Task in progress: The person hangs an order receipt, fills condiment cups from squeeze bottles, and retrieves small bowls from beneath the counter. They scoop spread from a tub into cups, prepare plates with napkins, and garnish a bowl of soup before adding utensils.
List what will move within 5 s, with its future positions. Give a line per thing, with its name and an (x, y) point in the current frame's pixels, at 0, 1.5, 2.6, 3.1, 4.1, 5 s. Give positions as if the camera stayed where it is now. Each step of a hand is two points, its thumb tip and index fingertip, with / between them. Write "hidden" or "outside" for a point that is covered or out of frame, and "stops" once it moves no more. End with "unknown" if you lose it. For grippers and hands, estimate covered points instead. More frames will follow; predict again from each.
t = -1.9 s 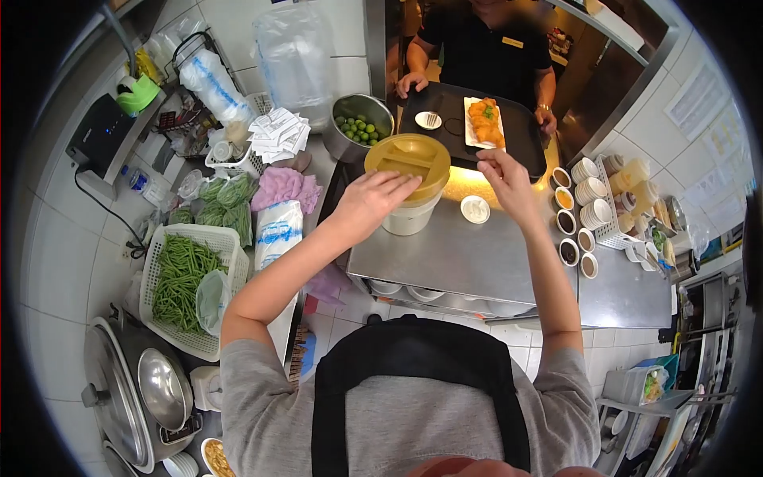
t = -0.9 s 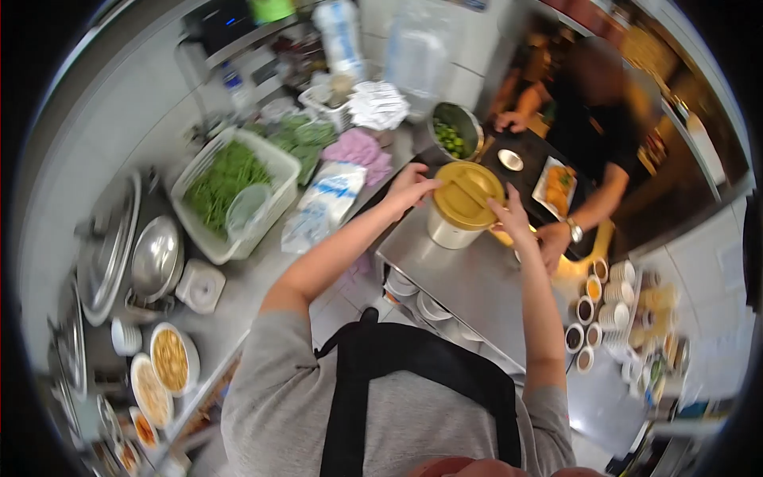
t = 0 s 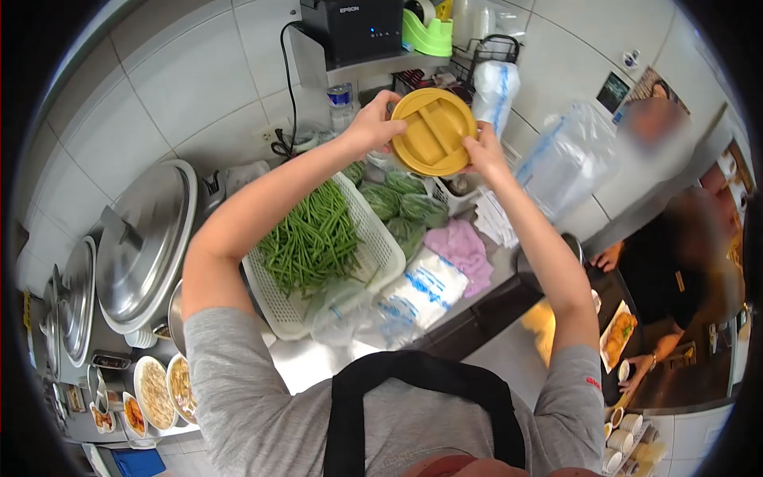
yellow round lid: (433, 131) (376, 104) stops
plastic tub of white spread: (429, 143) (377, 125) stops
left hand: (406, 129)/(401, 106) (452, 233)/(450, 228) (363, 453)/(352, 438) (400, 448)/(414, 436) outside outside/(403, 473)
right hand: (463, 138)/(471, 127) (479, 266)/(482, 256) (499, 364)/(507, 343) outside outside outside

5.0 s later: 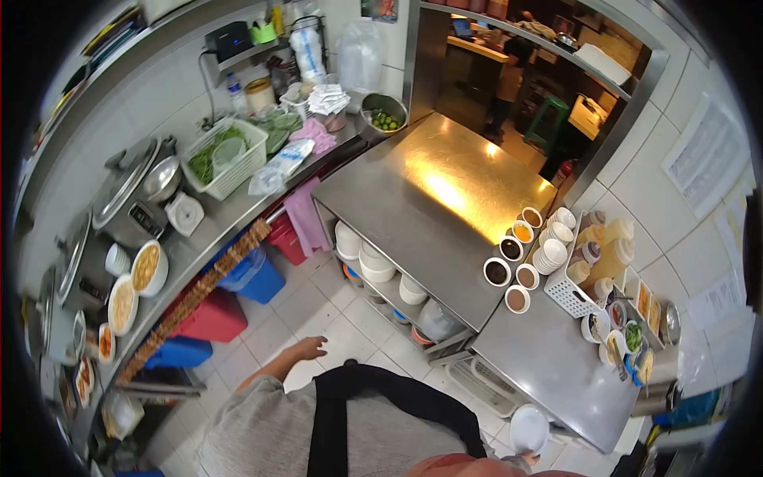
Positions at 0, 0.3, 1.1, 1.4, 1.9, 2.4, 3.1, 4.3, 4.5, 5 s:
round white plate: (528, 430) (465, 415) (394, 212) (392, 202) stops
white paper napkin: hidden hidden hidden hidden (598, 59) (602, 34) (350, 132) (377, 170) (380, 174) hidden
left hand: (326, 354)/(326, 340) (359, 336)/(373, 324) (370, 214)/(371, 199) (370, 189)/(372, 188) (351, 180)/(351, 175) (338, 172)/(338, 164) (363, 159)/(378, 161) (369, 187)/(381, 181) (382, 208)/(392, 202) (251, 241)/(236, 224)
right hand: (525, 440)/(530, 435) (473, 423)/(483, 409) (600, 35)/(604, 31) (606, 42)/(612, 46) (609, 49)/(612, 50) (615, 42)/(618, 44) (363, 172)/(364, 163) (413, 199)/(405, 195) (405, 197)/(403, 190) (334, 195)/(329, 183)

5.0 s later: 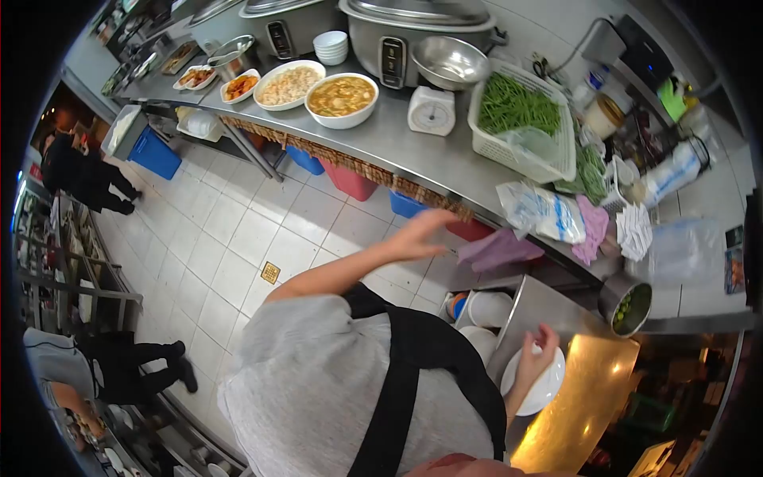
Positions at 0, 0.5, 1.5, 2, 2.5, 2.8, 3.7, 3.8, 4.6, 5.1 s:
large white bowl of soup: (341, 98) (342, 100) (442, 200) (545, 377) (546, 384) (540, 384) (526, 436) stops
pinch of chopped green onion: hidden hidden hidden hidden hidden hidden hidden hidden (555, 470) (527, 433)
left hand: (442, 249)/(454, 219) (318, 128)/(314, 101) (394, 215)/(422, 171) (507, 363)/(553, 338) (514, 371)/(551, 356) (506, 380)/(539, 363) (466, 427)/(494, 384) (463, 424)/(490, 380) (564, 434)/(570, 427) (555, 399)/(564, 391)
right hand: (527, 335)/(540, 325) (365, 134)/(387, 104) (423, 252)/(486, 220) (509, 408)/(561, 406) (517, 419)/(557, 422) outside outside outside outside (535, 461)/(551, 452)

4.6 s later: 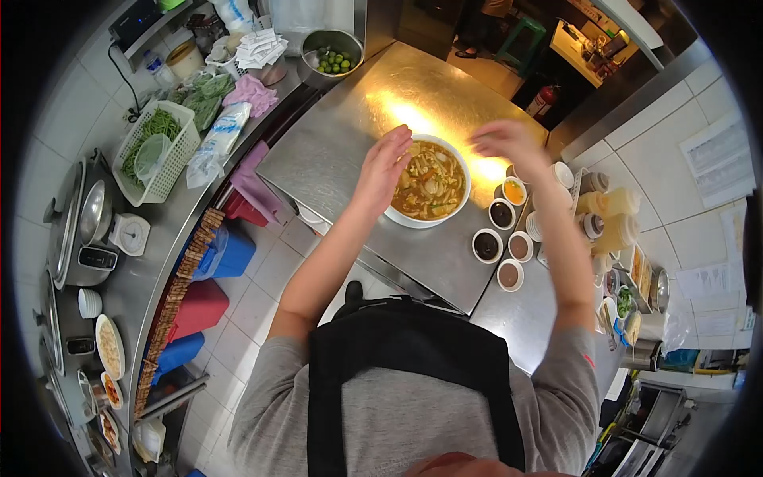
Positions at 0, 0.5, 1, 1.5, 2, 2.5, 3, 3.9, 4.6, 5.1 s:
pinch of chopped green onion: (475, 142) (419, 178) stops
left hand: (388, 136)/(396, 126) (344, 149)/(353, 136) (288, 205)/(281, 192) (300, 217)/(296, 205) (288, 212)/(289, 202) (287, 215)/(290, 203) (288, 219)/(291, 209) (284, 207)/(289, 195) (431, 243)/(429, 204) (184, 366)/(172, 364)
right hand: (488, 141)/(481, 135) (441, 170)/(433, 148) (630, 248)/(630, 252) (616, 247)/(614, 242) (656, 253)/(655, 249) (633, 246)/(633, 248) (653, 166)/(649, 158) (427, 176)/(423, 165) (449, 267)/(420, 247) (380, 314)/(369, 303)

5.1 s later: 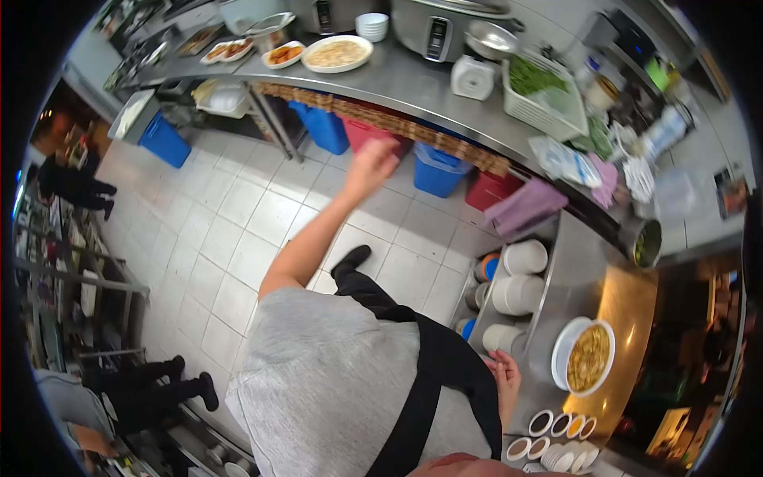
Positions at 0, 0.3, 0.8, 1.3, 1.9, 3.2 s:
metal serving spoon: hidden hidden (286, 14) (318, 47) (416, 171) (575, 369)
left hand: (394, 159)/(395, 144) (260, 57)/(258, 55) (289, 12)/(286, 12) (275, 4)/(279, 4) (399, 168)/(402, 165) (478, 245)/(486, 244)
right hand: (499, 362)/(500, 349) (454, 268)/(456, 263) (400, 293)/(402, 295) (400, 313)/(404, 317) (425, 184)/(417, 179) (572, 378)/(572, 384)

